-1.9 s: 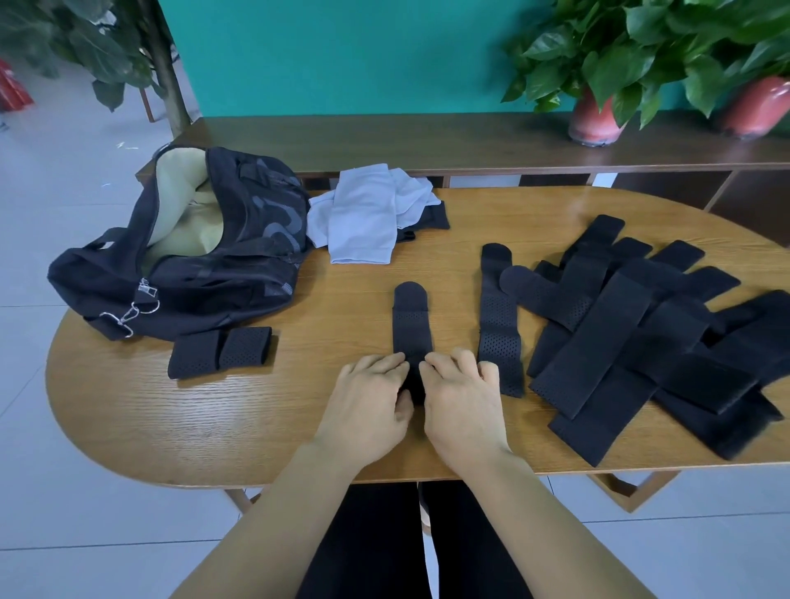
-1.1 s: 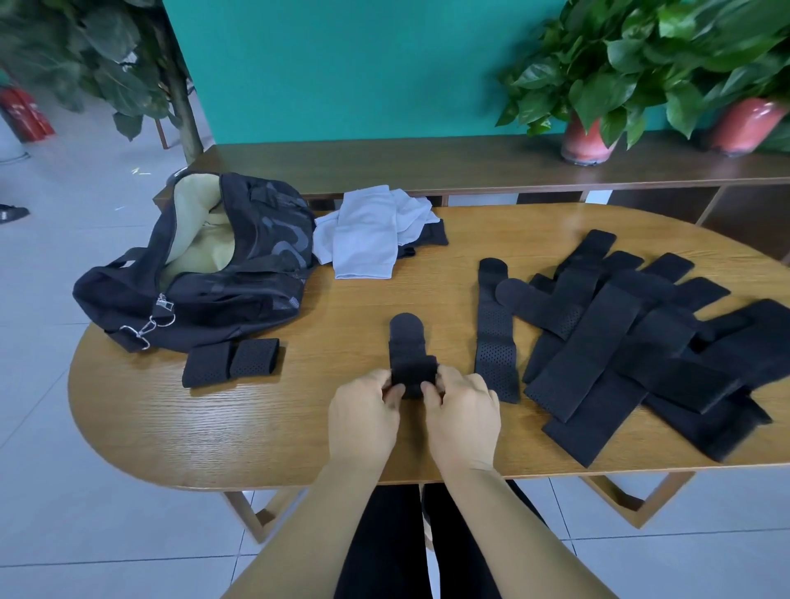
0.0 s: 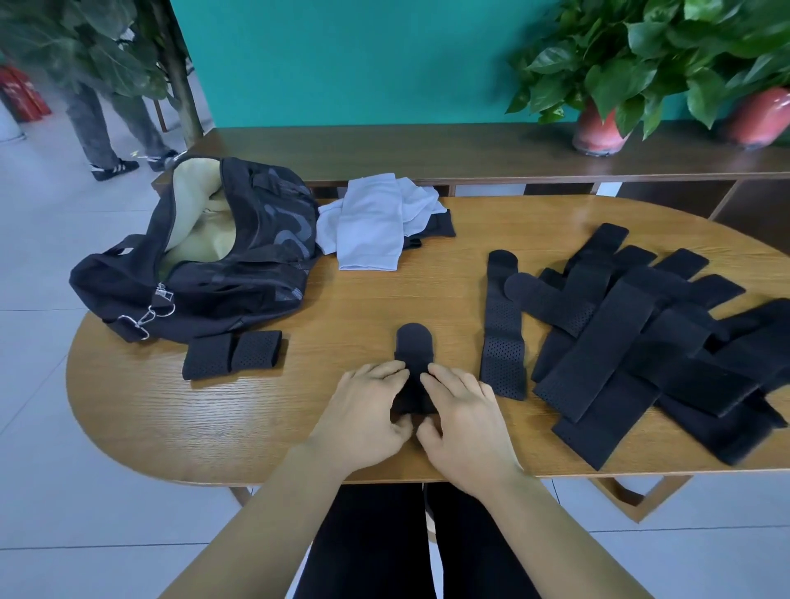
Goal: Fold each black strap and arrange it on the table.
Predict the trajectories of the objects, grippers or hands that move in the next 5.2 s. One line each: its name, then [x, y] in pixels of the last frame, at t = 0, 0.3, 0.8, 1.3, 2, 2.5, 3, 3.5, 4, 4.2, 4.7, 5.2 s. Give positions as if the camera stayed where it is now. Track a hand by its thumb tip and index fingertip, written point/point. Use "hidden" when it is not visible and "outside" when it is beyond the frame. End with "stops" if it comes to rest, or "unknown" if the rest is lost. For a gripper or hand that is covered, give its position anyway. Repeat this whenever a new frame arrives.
black strap: [415, 371] [420, 399] [418, 375] [415, 367] [397, 373] [323, 350] [289, 333] [299, 333] stops
black strap: [502, 326] [502, 326] [502, 326] [502, 326] [502, 326] [502, 326] [502, 326] [502, 326] [486, 332] [460, 348] [446, 349] [445, 350]
left hand: [411, 406]/[413, 355] [401, 430]/[420, 379] [403, 381]/[400, 375] [402, 368]/[396, 387] [379, 393]/[394, 359] [249, 369]/[256, 347] [257, 365]/[255, 343] [390, 371]/[398, 342] [473, 375]/[489, 348] [439, 411]/[454, 387] [444, 409]/[448, 389] [441, 406]/[444, 390]
right hand: [431, 419]/[423, 382] [440, 443]/[430, 394] [433, 384]/[439, 376] [430, 360]/[441, 356] [411, 419]/[407, 383] [332, 363]/[316, 335] [306, 342]/[284, 317] [436, 366]/[427, 333] [537, 373]/[533, 348] [538, 369]/[532, 347] [455, 388]/[442, 365] [464, 334]/[436, 297]

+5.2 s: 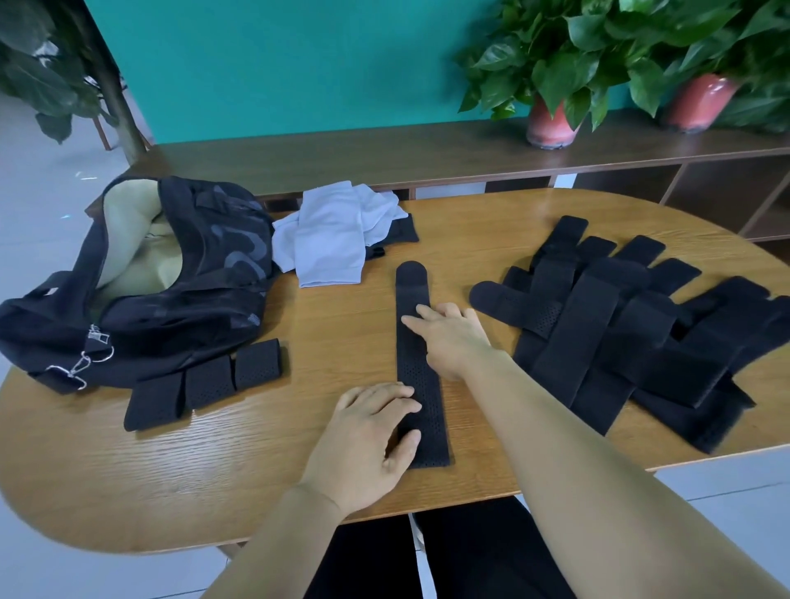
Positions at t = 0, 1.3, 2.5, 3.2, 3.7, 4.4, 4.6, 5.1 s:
black strap: [417, 363] [415, 353] [416, 377] [406, 364] [405, 360] [411, 379] [412, 383] [406, 376]
left hand: [417, 427]/[419, 408] [404, 389]/[397, 367] [412, 438]/[416, 397] [397, 398]/[389, 405] [401, 391]/[389, 388] [402, 443]/[413, 402] [401, 428]/[410, 397] [396, 397]/[393, 413]
right hand: [435, 344]/[404, 308] [435, 386]/[437, 364] [445, 447]/[429, 426] [432, 389]/[439, 406] [429, 429]/[428, 387] [440, 454]/[426, 418] [437, 435]/[432, 403] [432, 386]/[437, 399]

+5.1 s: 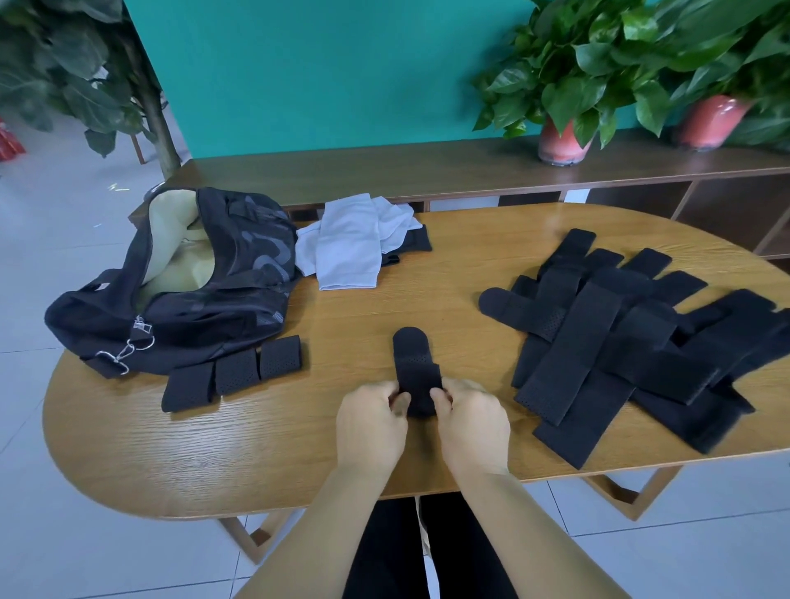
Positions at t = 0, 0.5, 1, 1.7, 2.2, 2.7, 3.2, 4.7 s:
black strap: [416, 373] [413, 372] [412, 370] [412, 404] [408, 389] [410, 390] [410, 386] [266, 361]
left hand: [407, 390]/[404, 406] [405, 387]/[402, 385] [420, 402]/[411, 360] [408, 435]/[412, 405] [395, 386]/[384, 407] [398, 382]/[379, 390] [390, 411]/[406, 382] [360, 378]/[369, 346]
right hand: [440, 381]/[445, 395] [431, 420]/[444, 418] [438, 408]/[437, 378] [437, 430]/[428, 405] [429, 379]/[432, 388] [427, 374]/[439, 378] [429, 411]/[419, 393] [383, 349]/[366, 297]

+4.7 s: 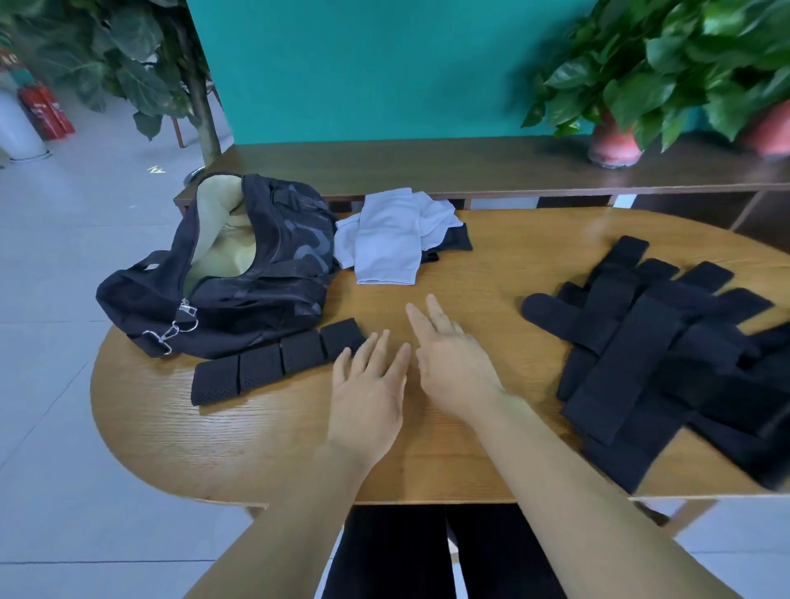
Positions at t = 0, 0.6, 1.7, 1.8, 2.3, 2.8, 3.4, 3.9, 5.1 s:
black strap: [627, 362] [627, 362] [570, 348] [511, 357] [512, 383] [480, 383] [458, 390] [462, 390] [466, 384]
left hand: [397, 377]/[407, 345] [596, 450]/[632, 401] [511, 416]/[535, 412] [479, 436]/[501, 428] [544, 469]/[515, 441] [492, 444]/[494, 403] [472, 452]/[468, 413] [468, 475]/[474, 433] [474, 496]/[478, 425]
right hand: [424, 350]/[409, 295] [634, 429]/[659, 388] [645, 403]/[665, 360] [643, 403]/[660, 359] [639, 410]/[653, 370] [573, 366]/[570, 333] [575, 354]/[570, 324] [469, 416]/[456, 371] [505, 463]/[470, 395]

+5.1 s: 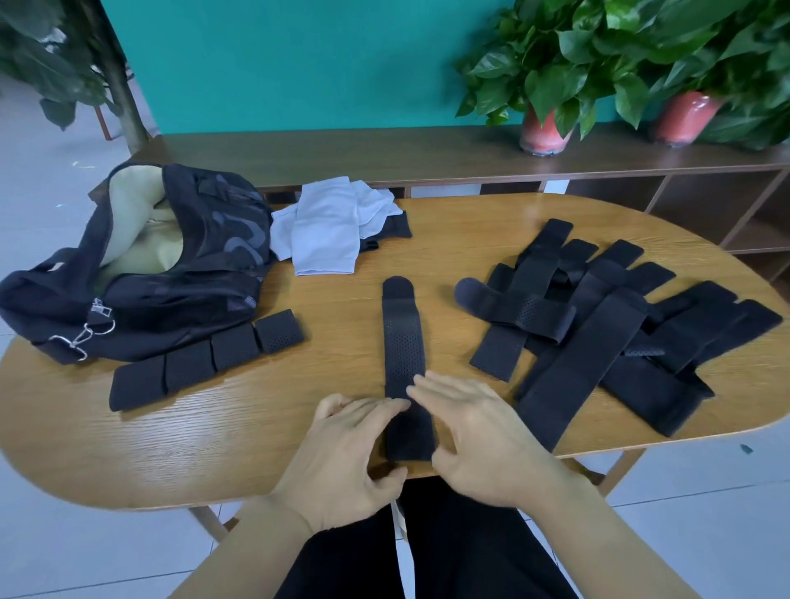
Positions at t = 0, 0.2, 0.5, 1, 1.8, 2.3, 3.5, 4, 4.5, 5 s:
black strap: [405, 367] [406, 362] [406, 348] [405, 347] [393, 365] [392, 357] [391, 355] [390, 361] [386, 356] [386, 356]
left hand: [408, 472]/[412, 404] [401, 444]/[408, 396] [396, 397]/[395, 363] [392, 381]/[393, 360] [380, 426]/[396, 400] [375, 390]/[379, 381] [384, 406]/[390, 361] [376, 393]/[378, 387] [372, 374]/[369, 393] [373, 379]/[376, 337]
right hand: [436, 437]/[402, 375] [430, 441]/[408, 381] [418, 386]/[426, 351] [418, 374]/[428, 347] [422, 433]/[410, 402] [406, 387]/[410, 375] [408, 399]/[406, 402] [416, 394]/[413, 373] [413, 366]/[411, 371] [405, 379]/[408, 370]

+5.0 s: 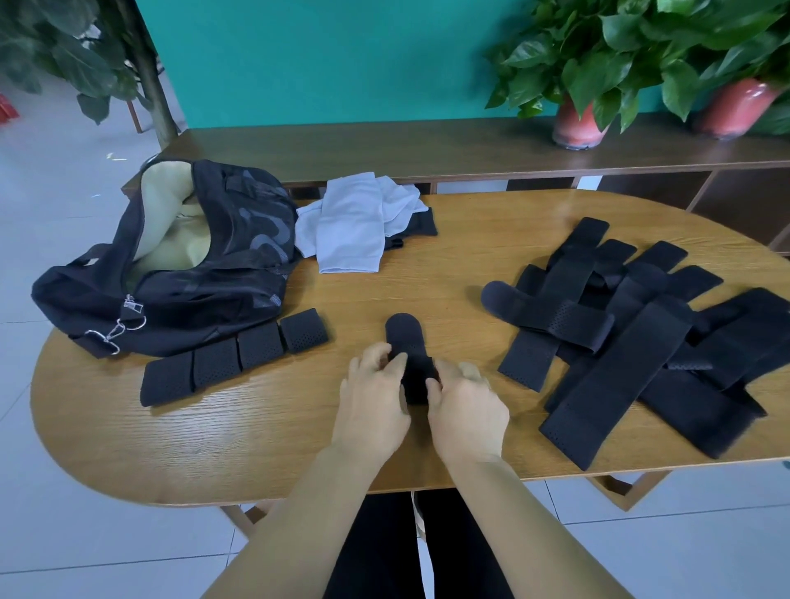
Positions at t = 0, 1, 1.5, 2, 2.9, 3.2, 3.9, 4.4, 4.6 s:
black strap: [411, 359] [413, 384] [413, 368] [409, 366] [384, 392] [309, 395] [124, 370] [127, 375] [127, 375]
left hand: [398, 383]/[401, 340] [395, 393]/[401, 384] [394, 361]/[394, 370] [396, 361]/[384, 343] [379, 407]/[393, 371] [318, 415]/[333, 380] [154, 400]/[158, 369] [188, 395]/[186, 353] [267, 384]/[275, 342]
right hand: [430, 384]/[434, 375] [431, 391]/[434, 387] [434, 357]/[439, 366] [421, 390]/[426, 366] [415, 411]/[403, 375] [355, 414]/[346, 382] [184, 397]/[182, 376] [218, 382]/[209, 347] [294, 362]/[287, 334]

